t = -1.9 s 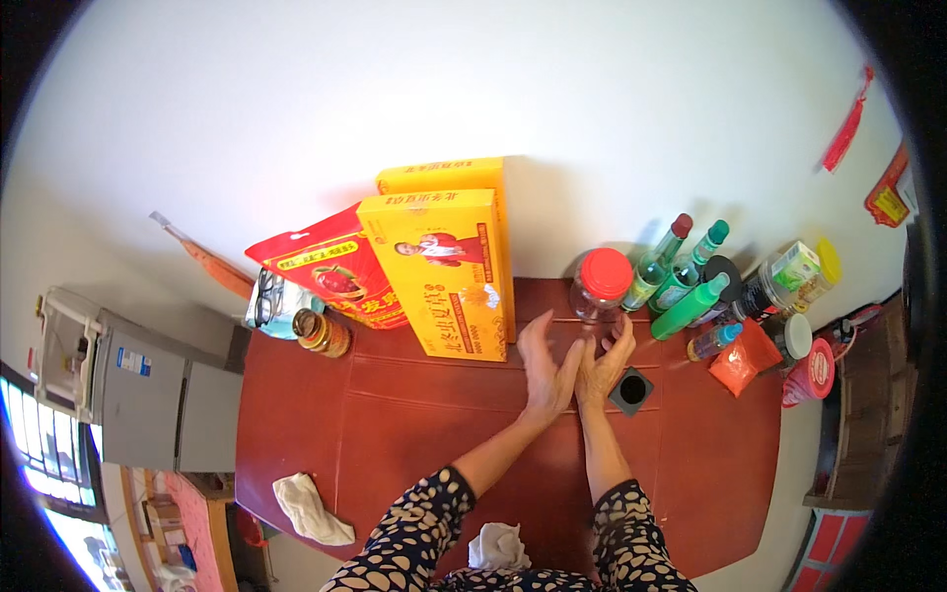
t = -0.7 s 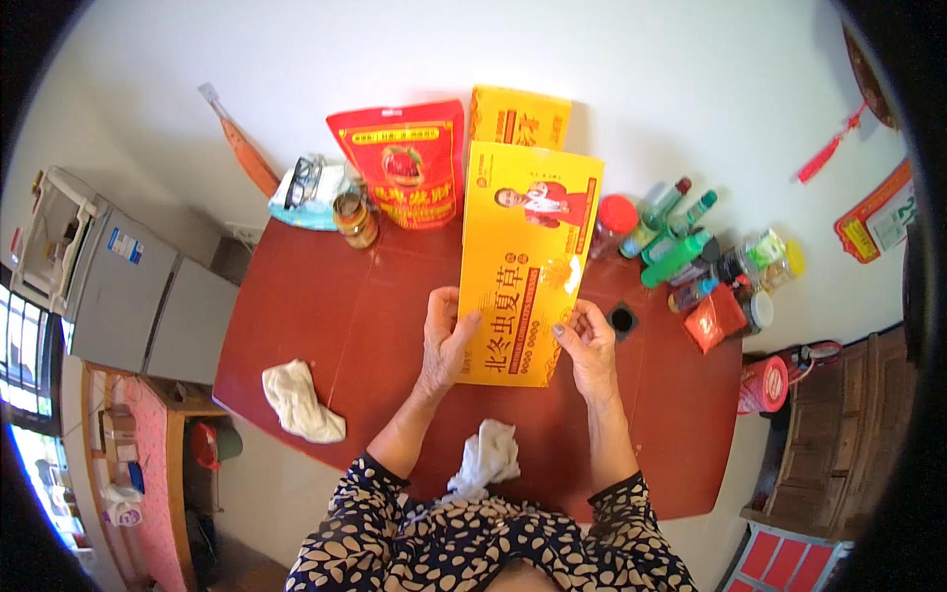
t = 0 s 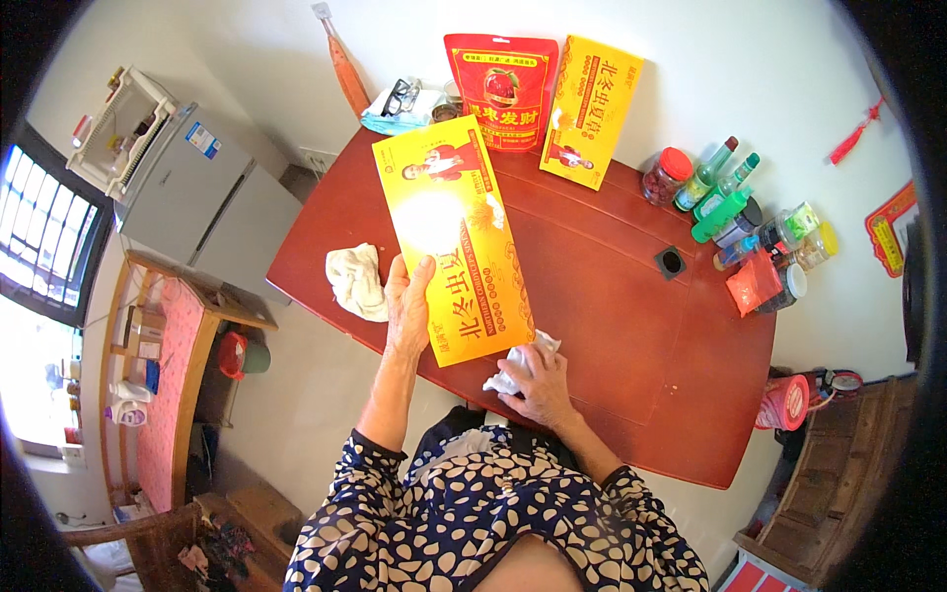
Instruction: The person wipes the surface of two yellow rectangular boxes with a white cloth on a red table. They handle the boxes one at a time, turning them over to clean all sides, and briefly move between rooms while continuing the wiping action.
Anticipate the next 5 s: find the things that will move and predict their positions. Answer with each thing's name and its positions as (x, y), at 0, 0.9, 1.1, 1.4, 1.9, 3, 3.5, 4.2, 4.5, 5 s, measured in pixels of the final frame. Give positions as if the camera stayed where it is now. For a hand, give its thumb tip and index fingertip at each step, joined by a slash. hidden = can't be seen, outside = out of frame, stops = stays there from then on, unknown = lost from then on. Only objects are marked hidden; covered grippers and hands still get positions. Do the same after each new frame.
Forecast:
flat yellow rectangular box: (453, 241) (604, 297) (623, 317) (638, 336) (633, 364) (605, 410) stops
crumpled white cloth: (521, 364) (623, 311) (658, 306) (657, 330) (620, 323) (611, 402) (648, 403) (657, 358) (598, 405) (661, 397)
left hand: (429, 258)/(430, 251) (570, 306)/(569, 287) (587, 321)/(589, 298) (596, 347)/(603, 319) (587, 361)/(602, 331) (589, 393)/(601, 377) (588, 404)/(603, 375) (577, 412)/(608, 378) stops
right hand: (508, 389)/(509, 364) (607, 321)/(636, 285) (645, 317)/(684, 286) (637, 342)/(674, 312) (603, 342)/(631, 304) (597, 408)/(622, 394) (637, 406)/(661, 397) (646, 362)/(666, 349) (582, 414)/(609, 401) (652, 404)/(677, 395)

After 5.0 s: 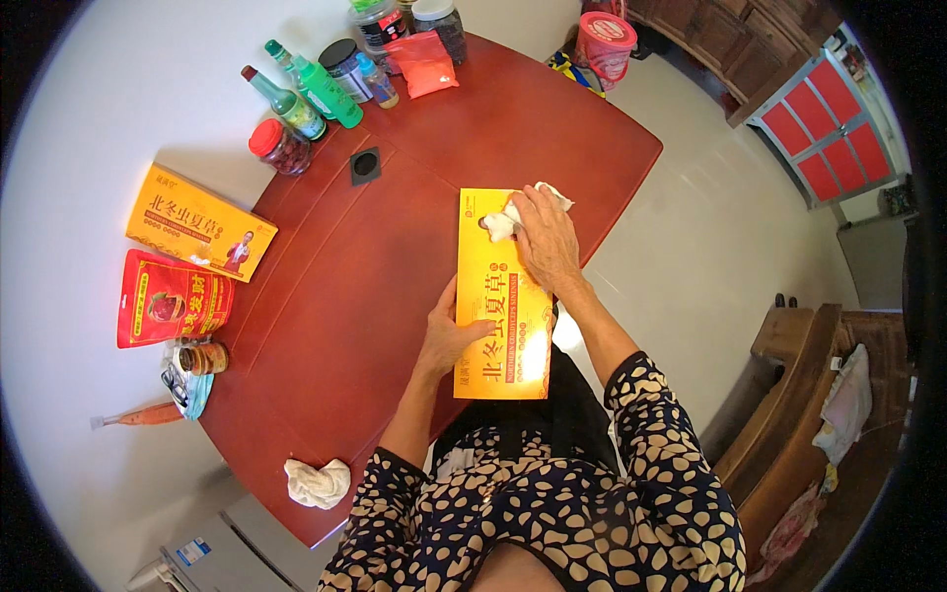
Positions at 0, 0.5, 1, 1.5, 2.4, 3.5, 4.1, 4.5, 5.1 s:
flat yellow rectangular box: (505, 295) (507, 291) (506, 299) (466, 265) (451, 276) (445, 269) (441, 268) (440, 268) (447, 270)
crumpled white cloth: (518, 215) (497, 295) (472, 208) (500, 331) (467, 260) (506, 239) (490, 267) (485, 264) (384, 270)
left hand: (496, 325)/(471, 275) (501, 325)/(477, 270) (499, 322)/(474, 274) (456, 293)/(440, 273) (437, 296)/(432, 290) stops
right hand: (521, 229)/(519, 196) (506, 317)/(485, 288) (467, 227)/(462, 199) (504, 348)/(490, 319) (472, 272)/(458, 245) (513, 257)/(514, 221) (500, 274)/(480, 252) (482, 287)/(475, 261) (382, 281)/(366, 263)

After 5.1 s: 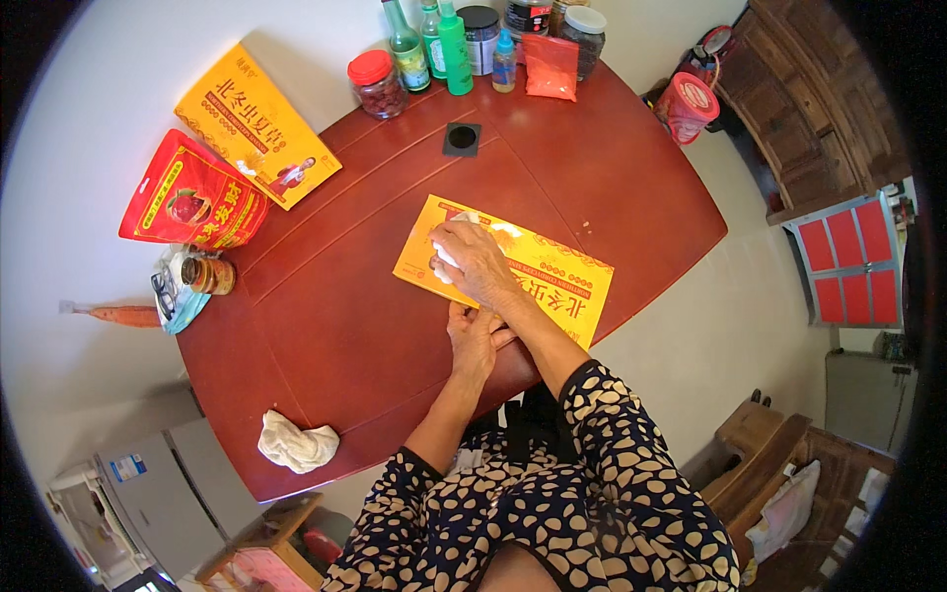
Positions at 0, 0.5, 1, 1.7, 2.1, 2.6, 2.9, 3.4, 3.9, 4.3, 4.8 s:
flat yellow rectangular box: (507, 272) (505, 266) (506, 267) (515, 280) (538, 286) (540, 282) (558, 295) (562, 301) (576, 270) (572, 277) (587, 286)
crumpled white cloth: (448, 250) (548, 293) (582, 277) (595, 271) (537, 288) (617, 263) (511, 268) (606, 256) (501, 302) (619, 262) (636, 251)
left hand: (493, 295)/(477, 284) (491, 291)/(481, 281) (498, 292)/(477, 281) (447, 263)/(448, 264) (465, 283)/(464, 279) (471, 289)/(467, 281) (488, 303)/(483, 292) (501, 312)/(492, 299) (504, 318)/(485, 289) (510, 328)/(499, 304) (521, 330)/(514, 308)
right hand: (441, 260)/(434, 237) (539, 305)/(541, 284) (566, 281)/(572, 266) (586, 280)/(588, 261) (527, 306)/(527, 286) (600, 267)/(611, 251) (498, 291)/(501, 267) (595, 261)/(606, 241) (496, 329)/(494, 299) (615, 271)/(623, 247) (639, 249)/(657, 227)

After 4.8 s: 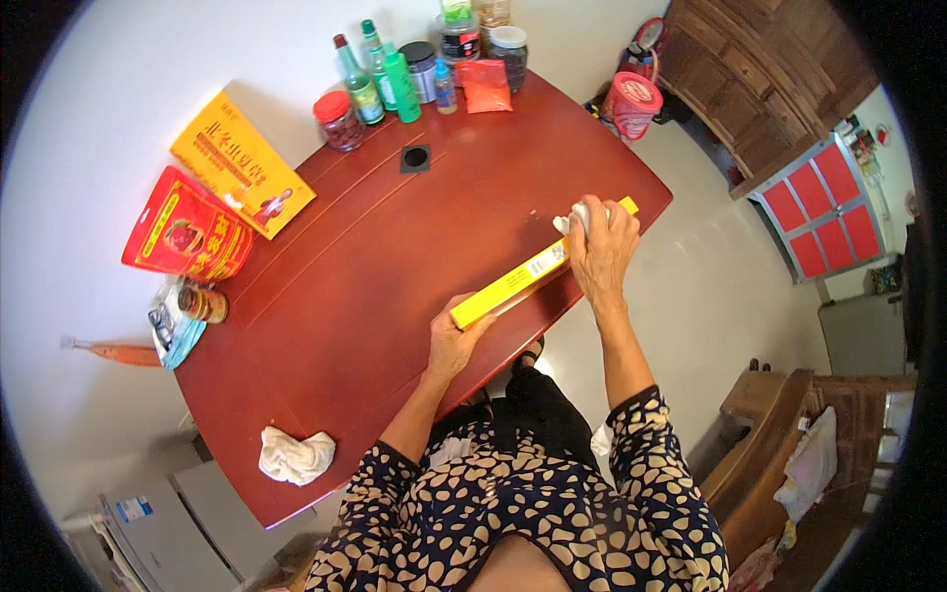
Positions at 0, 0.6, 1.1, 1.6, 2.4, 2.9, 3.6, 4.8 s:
flat yellow rectangular box: (545, 266) (546, 257) (548, 260) (510, 259) (502, 270) (504, 266) (505, 276) (509, 268)
crumpled white cloth: (577, 221) (462, 307) (584, 218) (494, 293) (546, 219) (527, 237) (527, 205) (535, 208)
left hand: (491, 316)/(481, 298) (484, 306)/(478, 293) (493, 313)/(483, 297) (465, 315)/(462, 300) (447, 329)/(466, 312) (487, 344)/(480, 306) (490, 349)/(484, 310) (496, 344)/(438, 291)
right hand: (580, 220)/(590, 195) (467, 321)/(449, 296) (582, 235)/(579, 211) (504, 304)/(497, 283) (556, 226)/(563, 205) (535, 256)/(541, 224) (527, 215)/(524, 196) (530, 234)/(536, 206)

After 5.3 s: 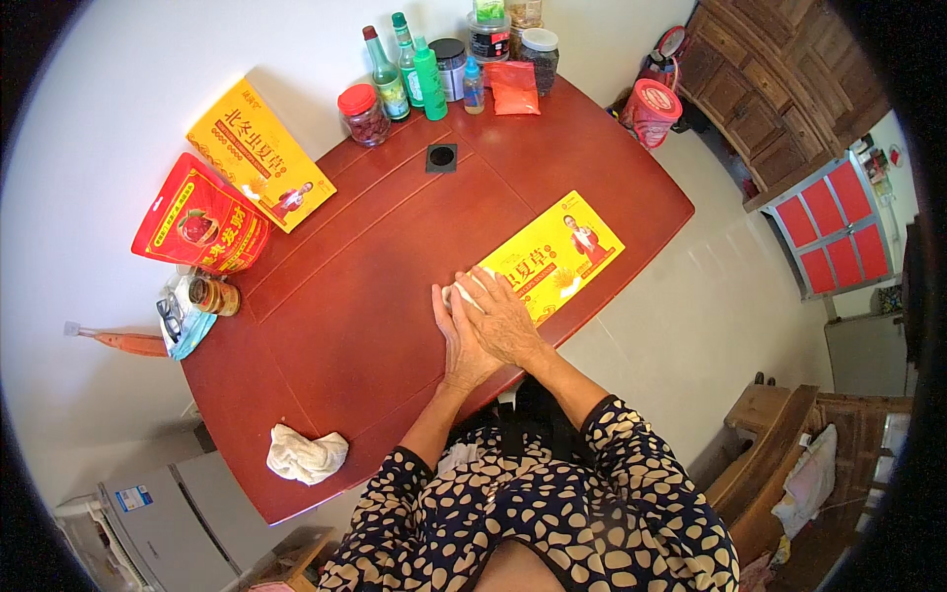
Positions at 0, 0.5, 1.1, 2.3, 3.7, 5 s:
flat yellow rectangular box: (536, 272) (534, 274) (537, 271) (530, 268) (531, 266) (565, 250)
crumpled white cloth: (465, 292) (507, 287) (524, 283) (476, 324) (582, 237) (642, 244)
left hand: (523, 342)/(453, 288) (514, 346)/(466, 291) (515, 344)/(470, 290) (505, 349)/(432, 280) (497, 349)/(437, 277) (610, 283)/(599, 209)
right hand: (466, 321)/(456, 294) (521, 303)/(513, 277) (532, 303)/(527, 279) (485, 335)/(470, 319) (575, 248)/(580, 225) (647, 241)/(637, 226)

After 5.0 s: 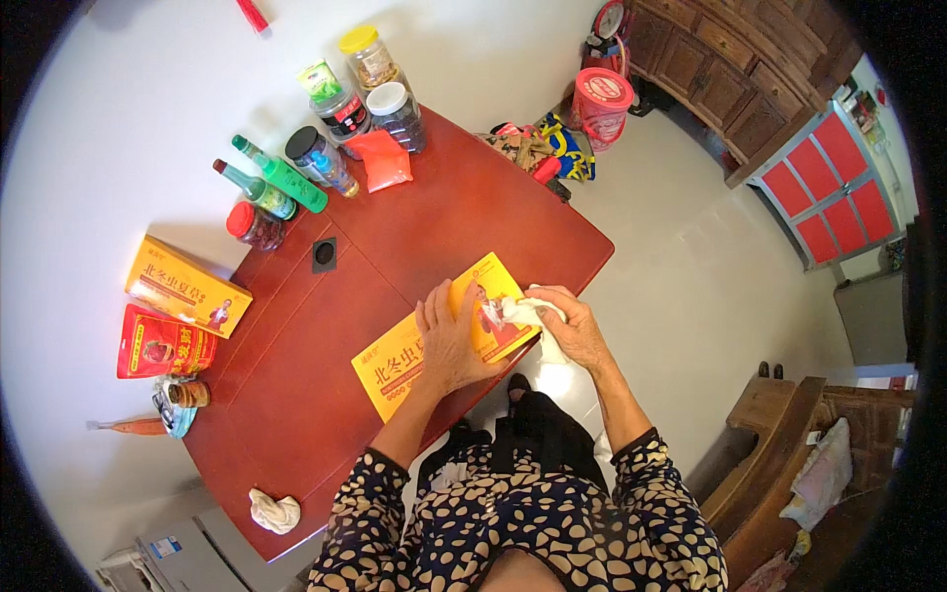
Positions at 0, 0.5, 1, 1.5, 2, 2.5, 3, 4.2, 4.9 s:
flat yellow rectangular box: (441, 337) (441, 353) (406, 393) (385, 402) (376, 398) (367, 395) (357, 408) (354, 399) (368, 408)
crumpled white cloth: (534, 315) (464, 285) (423, 392) (386, 401) (354, 441) (328, 368) (339, 340) (326, 393) (349, 408)
left hand: (504, 359)/(476, 286) (485, 392)/(442, 309) (449, 444)/(396, 361) (426, 453)/(370, 369) (386, 464)/(360, 354) (373, 459)/(367, 353) (361, 448)/(390, 370) (318, 417)/(363, 353) (320, 410)/(388, 354)
right hand: (541, 311)/(528, 294) (481, 297)/(459, 281) (430, 412)/(419, 402) (397, 417)/(386, 411) (370, 450)/(356, 424) (344, 383)/(329, 363) (351, 361)/(340, 336) (344, 415)/(306, 397) (361, 419)/(325, 411)

